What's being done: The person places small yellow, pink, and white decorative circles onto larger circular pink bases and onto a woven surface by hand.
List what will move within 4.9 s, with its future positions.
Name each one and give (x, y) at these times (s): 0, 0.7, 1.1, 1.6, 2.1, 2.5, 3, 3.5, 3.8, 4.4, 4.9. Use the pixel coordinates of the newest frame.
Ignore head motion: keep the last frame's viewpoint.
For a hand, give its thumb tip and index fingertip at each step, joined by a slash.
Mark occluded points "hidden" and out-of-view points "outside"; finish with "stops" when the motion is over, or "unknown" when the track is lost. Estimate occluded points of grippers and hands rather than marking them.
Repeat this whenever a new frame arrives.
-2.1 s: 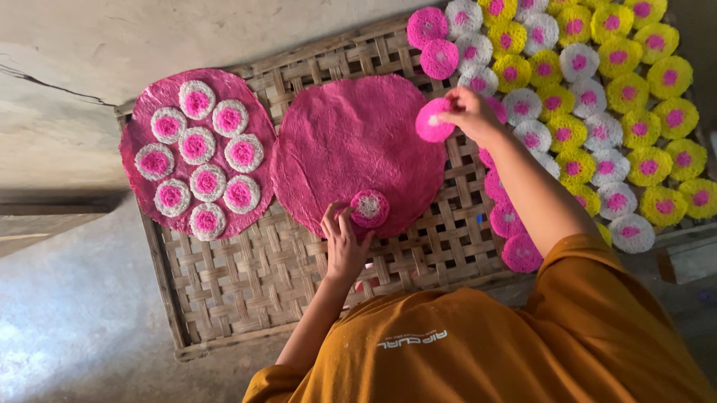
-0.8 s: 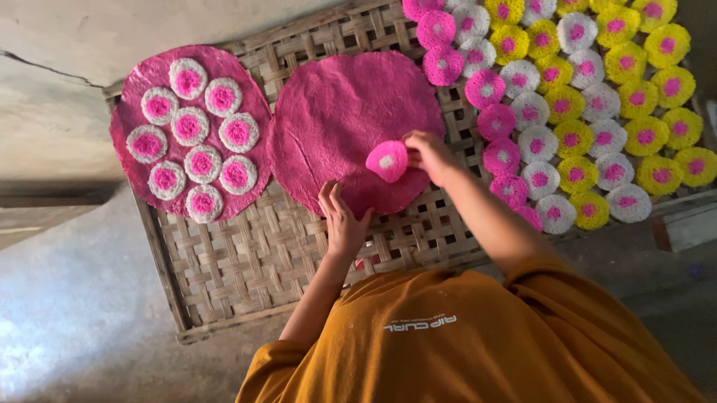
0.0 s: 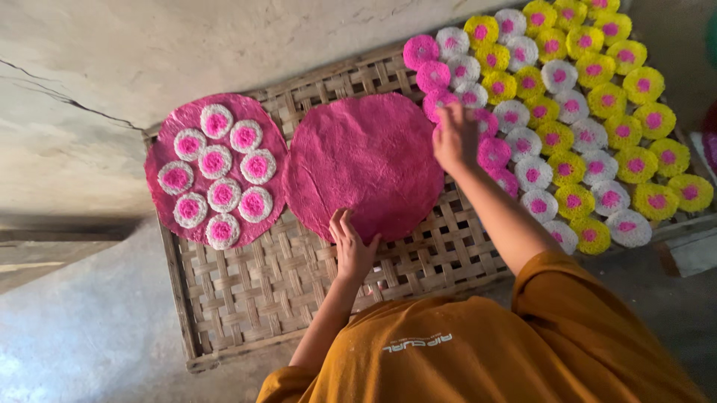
pink circle with white centre: (439, 137) (433, 129) (430, 124) stops
large round pink base: (364, 168) (481, 113) outside outside hidden hidden hidden hidden hidden hidden hidden
large round pink base: (217, 169) (217, 169) (217, 169) (217, 169) (217, 169) (212, 156) (305, 196) stops
white circle with pink centre: (216, 121) (216, 121) (216, 121) (216, 121) (216, 121) (216, 121) (216, 121) (323, 150) (329, 151) (417, 155) (436, 143)
white circle with pink centre: (247, 135) (247, 135) (247, 135) (247, 135) (247, 135) (247, 135) (247, 135) (247, 135) (247, 135) (247, 135) (344, 186)
left hand: (379, 234)/(350, 207) (396, 232)/(371, 224) (434, 240)/(416, 225) (365, 299)/(344, 291) (273, 213)/(262, 203) (261, 181)/(263, 177) (290, 157)/(278, 146) (321, 151)/(308, 139) (327, 154)/(312, 144) (345, 183)/(334, 157) (344, 188)/(334, 173)
right hand: (437, 130)/(438, 113) (564, 115)/(569, 114) outside outside (641, 135)/(667, 120) (456, 190)/(454, 180) (424, 198)/(419, 192) (388, 193)/(386, 189) (372, 174)/(368, 170) (419, 157)/(424, 151) (444, 143)/(457, 128)

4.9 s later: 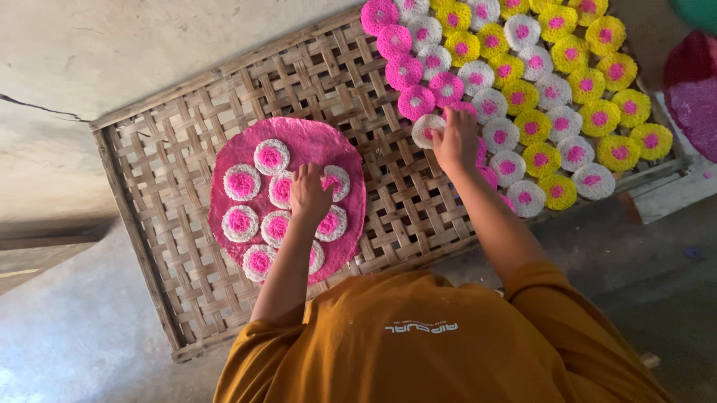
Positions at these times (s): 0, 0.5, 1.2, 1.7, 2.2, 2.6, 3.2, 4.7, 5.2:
large round pink base: (289, 199) (289, 199) (289, 199) (289, 199) (289, 199) (289, 199) (367, 212) (406, 214) (418, 218)
white circle with pink centre: (428, 131) (444, 133) stops
white circle with pink centre: (333, 184) (388, 190) (360, 218) (386, 193) (443, 172) (456, 164) stops
white circle with pink centre: (271, 157) (271, 157) (271, 157) (271, 157) (312, 161) (346, 167) (449, 210) (470, 194) (470, 194)
white circle with pink centre: (242, 182) (242, 182) (242, 182) (242, 182) (242, 182) (242, 182) (242, 182) (378, 180) (387, 179)
left hand: (333, 188)/(321, 173) (401, 208)/(383, 193) (325, 195)/(319, 190) (303, 180)/(296, 166) (308, 167)/(296, 150) (352, 161)/(338, 155) (308, 181)/(294, 162) (333, 191)/(338, 194) (357, 196)/(361, 200)
right hand: (436, 130)/(449, 113) (396, 192)/(387, 191) (371, 220)/(373, 206) (403, 188)/(397, 187) (448, 171)/(455, 159) (387, 185)/(390, 175) (456, 211)/(460, 203) (405, 183)/(398, 178) (393, 201)/(401, 177)

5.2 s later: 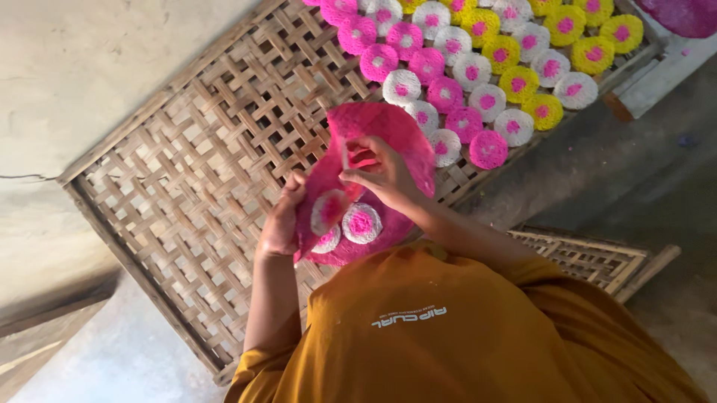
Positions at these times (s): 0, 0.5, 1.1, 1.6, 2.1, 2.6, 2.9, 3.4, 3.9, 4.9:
large round pink base: (365, 185) (378, 189) (384, 187) (331, 177) (326, 171) (311, 178) (277, 160) (261, 158) (262, 145) (247, 171)
white circle with pink centre: (345, 157) (364, 163) (399, 153) (466, 171) (433, 180) stops
white circle with pink centre: (328, 210) (328, 210) (328, 210) (328, 210) (328, 210) (293, 175) (257, 144) (290, 56) (252, 1) (264, 10)
white circle with pink centre: (277, 223) (277, 223) (277, 223) (277, 223) (277, 223) (277, 223) (277, 223) (277, 223) (277, 223) (291, 38)
left hand: (305, 181)/(310, 184) (337, 195)/(347, 172) (309, 178)/(315, 183) (237, 182)/(252, 173) (265, 212)/(258, 200) (263, 190)/(268, 189) (231, 171)/(236, 171) (180, 190)/(186, 183) (222, 226)/(213, 218) (167, 192)/(139, 182)
right hand: (346, 175)/(349, 149) (358, 170)/(362, 152) (405, 144)/(396, 139) (468, 168)/(467, 154) (469, 173)/(482, 169) (297, 199)/(297, 173) (261, 154)/(260, 142) (294, 49)/(290, 39) (261, 2)/outside (292, 37)/(293, 40)

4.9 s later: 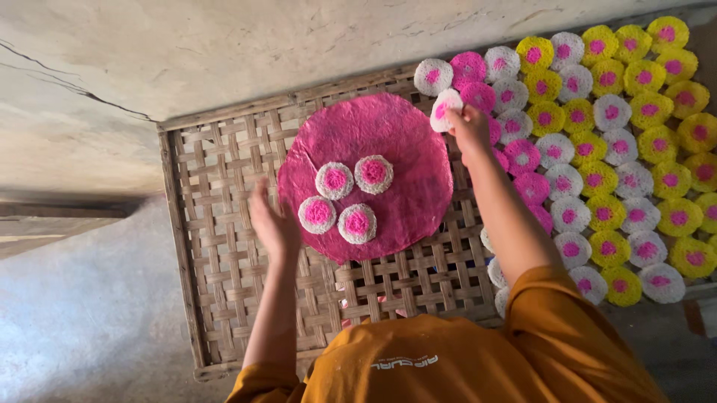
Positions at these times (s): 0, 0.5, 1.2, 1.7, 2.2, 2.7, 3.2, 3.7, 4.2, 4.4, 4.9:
white circle with pink centre: (373, 174) (384, 166) (373, 223) (383, 195) (442, 140) (443, 150) stops
white circle with pink centre: (357, 223) (357, 223) (357, 223) (357, 223) (357, 223) (357, 223) (357, 223) (357, 223) (347, 245) (346, 245) (362, 247)
white circle with pink centre: (334, 180) (334, 180) (334, 180) (334, 180) (322, 211) (329, 214) (335, 217) (326, 214) (446, 166) (446, 164) (461, 165)
left hand: (283, 195)/(268, 177) (375, 171)/(378, 148) (371, 233)/(373, 225) (394, 209)/(390, 192) (327, 220)/(312, 192) (326, 214)/(320, 203) (332, 216)/(330, 203) (336, 222)/(331, 214) (348, 254)/(342, 230) (346, 253)/(335, 227) (359, 247)/(351, 231)
right hand: (448, 111)/(445, 112) (449, 107)/(466, 80) (381, 180)/(370, 168) (398, 182)/(386, 183) (451, 134)/(457, 115) (347, 205)/(333, 193) (349, 206)/(335, 194) (359, 198)/(350, 202) (450, 164)/(456, 157) (452, 166)/(461, 151) (374, 229)/(361, 217)

